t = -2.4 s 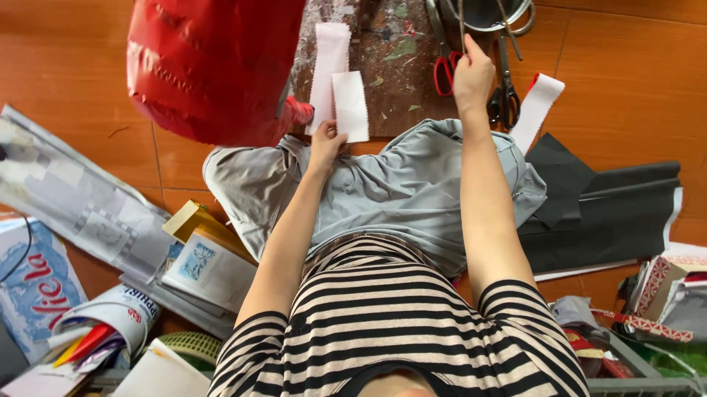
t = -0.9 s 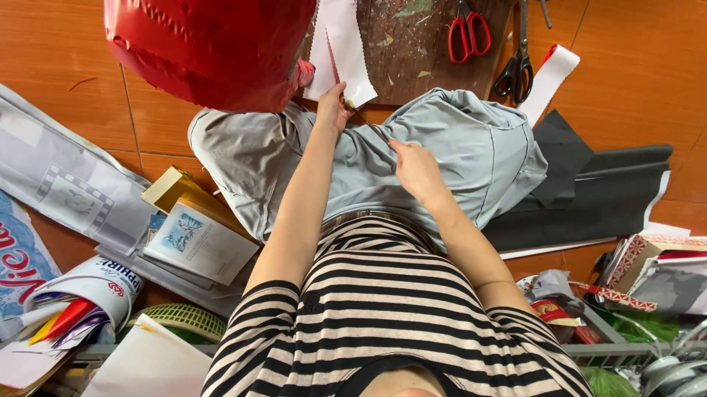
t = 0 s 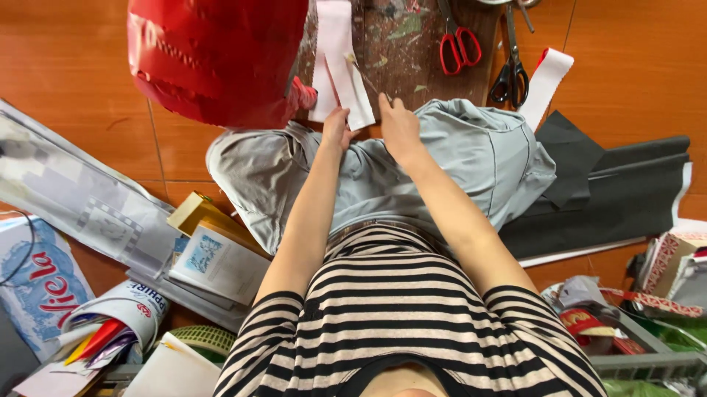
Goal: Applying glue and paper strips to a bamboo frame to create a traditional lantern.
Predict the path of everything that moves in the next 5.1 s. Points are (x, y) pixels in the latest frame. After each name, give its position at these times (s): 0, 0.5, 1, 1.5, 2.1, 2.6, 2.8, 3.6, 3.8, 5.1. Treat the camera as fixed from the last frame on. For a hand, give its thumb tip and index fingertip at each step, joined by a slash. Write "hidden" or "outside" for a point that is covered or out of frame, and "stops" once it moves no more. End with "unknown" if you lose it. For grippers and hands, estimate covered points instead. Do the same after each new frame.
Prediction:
thin wooden glue brush: (363, 77) (363, 70) (514, 12) outside stops
red paper strip with white back: (353, 94) (354, 85) (357, 101) (383, 41) (127, 26) outside outside outside outside outside
left hand: (348, 107)/(351, 104) (347, 127)/(355, 111) (351, 104)/(348, 101) (372, 56)/(371, 45) outside unknown
right hand: (390, 117)/(382, 96) (387, 103)/(379, 91) (511, 32)/(505, 26) (383, 62)/(380, 57) (316, 108)/(300, 84) outside outside outside unknown

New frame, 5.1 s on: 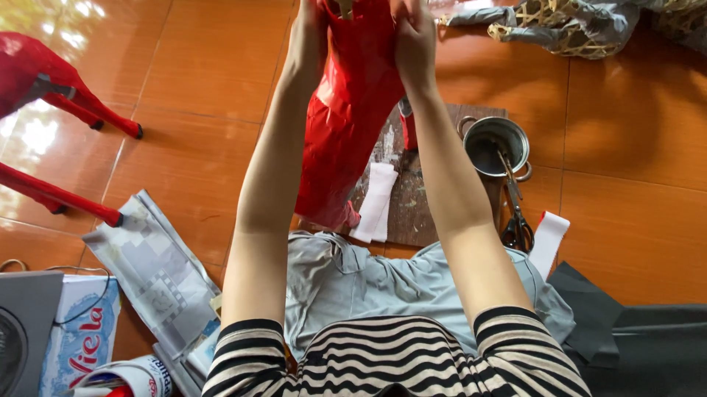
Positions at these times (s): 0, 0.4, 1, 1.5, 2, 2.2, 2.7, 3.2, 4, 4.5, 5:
thin wooden glue brush: (505, 164) (505, 164) (505, 164) (505, 164) (505, 164) (505, 164) (505, 164) (519, 165) (479, 174) (402, 204) (414, 243)
red paper strip with white back: hidden hidden hidden hidden hidden hidden hidden hidden (390, 216) (397, 226) (402, 232)
stack of red and white paper strips: hidden hidden hidden hidden (349, 230) (411, 232) (473, 196) (450, 185) stops
left hand: outside (319, 24)/(339, 43) (304, 198)/(305, 205) (331, 211)/(328, 216) (359, 260)/(362, 258) (403, 284)/(402, 278) (432, 232)/(433, 232) (432, 229)/(427, 217) (390, 229)/(389, 226) (397, 233)/(397, 229) (393, 236)/(400, 235)
right hand: (401, 10)/(389, 6) (379, 40)/(387, 10) (454, 208)/(446, 209) (440, 239)/(434, 239) (386, 255)/(377, 257) (402, 239)/(390, 242) (480, 191)/(489, 183) (531, 186)/(531, 181) (486, 194)/(472, 200) (428, 224)/(418, 216) (441, 260)/(435, 256)

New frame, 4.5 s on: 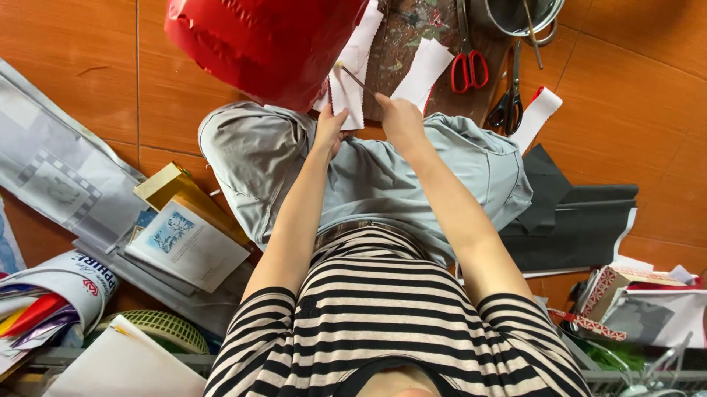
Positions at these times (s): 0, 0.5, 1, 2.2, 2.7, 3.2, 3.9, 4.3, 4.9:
thin wooden glue brush: (357, 81) (369, 138) (391, 123) (532, 19) outside stops
red paper strip with white back: (347, 97) (352, 101) (353, 102) (362, 78) (411, 83) outside hidden hidden outside
left hand: (347, 108)/(346, 101) (340, 106)/(348, 104) (341, 106)/(350, 105) (342, 80)/(357, 73) (379, 92)/(377, 47) outside unknown
right hand: (387, 109)/(376, 96) (397, 160)/(392, 153) (415, 154)/(408, 145) (465, 62)/(480, 27) (456, 80)/(461, 74) outside unknown

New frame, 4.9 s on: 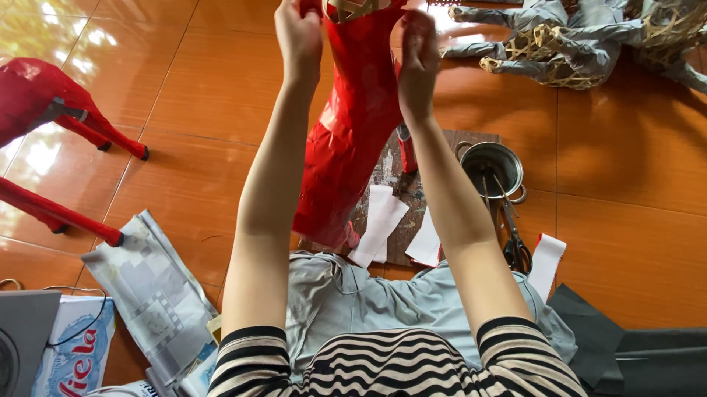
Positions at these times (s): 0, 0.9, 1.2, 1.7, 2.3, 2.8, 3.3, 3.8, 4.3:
thin wooden glue brush: (485, 190) (485, 190) (485, 190) (485, 190) (466, 183) (462, 194) (462, 192) (408, 203) (376, 224)
red paper strip with white back: hidden hidden hidden hidden (433, 225) (431, 228) (424, 240) (410, 233) (410, 233)
left hand: (327, 11)/(335, 5) (294, 76)/(302, 77) (377, 199)/(378, 182) (404, 258)/(399, 251) (414, 261)/(404, 248) (406, 257)/(408, 246) (402, 256)/(402, 248) (374, 258)/(375, 253) (375, 264)/(378, 260)
right hand: (407, 30)/(397, 22) (442, 81)/(433, 84) (409, 234)/(408, 232) (500, 211)/(497, 208) (466, 227)/(472, 216) (463, 231)/(451, 238) (471, 220)/(460, 225) (434, 253)/(433, 241) (402, 254)/(393, 246)

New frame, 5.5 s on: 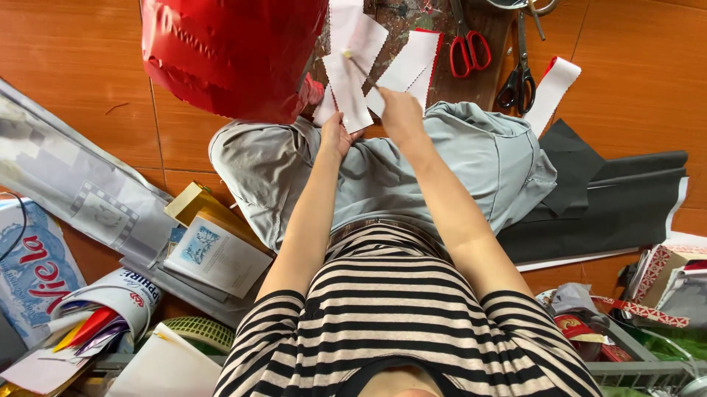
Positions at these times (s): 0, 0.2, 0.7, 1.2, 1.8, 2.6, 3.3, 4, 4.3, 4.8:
thin wooden glue brush: (362, 72) (359, 91) (465, 49) outside stops
red paper strip with white back: (347, 93) (347, 93) (346, 90) (384, 85) (416, 55) outside hidden hidden hidden hidden
left hand: (341, 111)/(350, 105) (341, 113)/(350, 107) (333, 99)/(346, 92) (345, 88)/(358, 75) (422, 77)/(418, 65) outside unknown
right hand: (387, 100)/(375, 89) (390, 108)/(378, 100) (491, 38)/(486, 26) (405, 80)/(407, 81) (414, 83)/(461, 17) outside unknown

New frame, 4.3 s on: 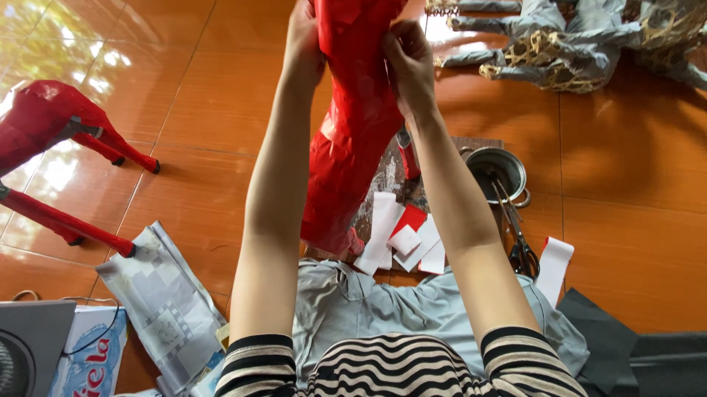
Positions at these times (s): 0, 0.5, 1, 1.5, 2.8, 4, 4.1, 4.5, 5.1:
thin wooden glue brush: (498, 198) (498, 198) (498, 198) (498, 198) (498, 198) (452, 214) (448, 215) (359, 231) (326, 235)
red paper strip with white back: (356, 22) (344, 37) hidden hidden hidden hidden hidden hidden hidden
red paper strip with white back: (419, 246) (419, 246) (419, 246) (419, 246) (438, 260) (435, 249) stops
red paper strip with white back: (407, 230) (407, 230) (407, 230) (407, 234) (397, 255) (380, 251) (379, 253) (372, 261) (377, 275)
left hand: (334, 1)/outside (297, 8)/(331, 7) (360, 199)/(379, 197) (382, 300)/(382, 294) (373, 275)/(380, 248) (379, 282)/(371, 266) (381, 282)/(379, 275) (376, 278)/(379, 273) (378, 288)/(378, 273)
right hand: (388, 36)/(388, 35) (387, 5)/(394, 15) (411, 174)/(415, 181) (401, 261)/(399, 239) (445, 260)/(453, 253) (458, 251)/(449, 251) (462, 247)/(451, 250) (409, 282)/(406, 271) (400, 288)/(393, 278)

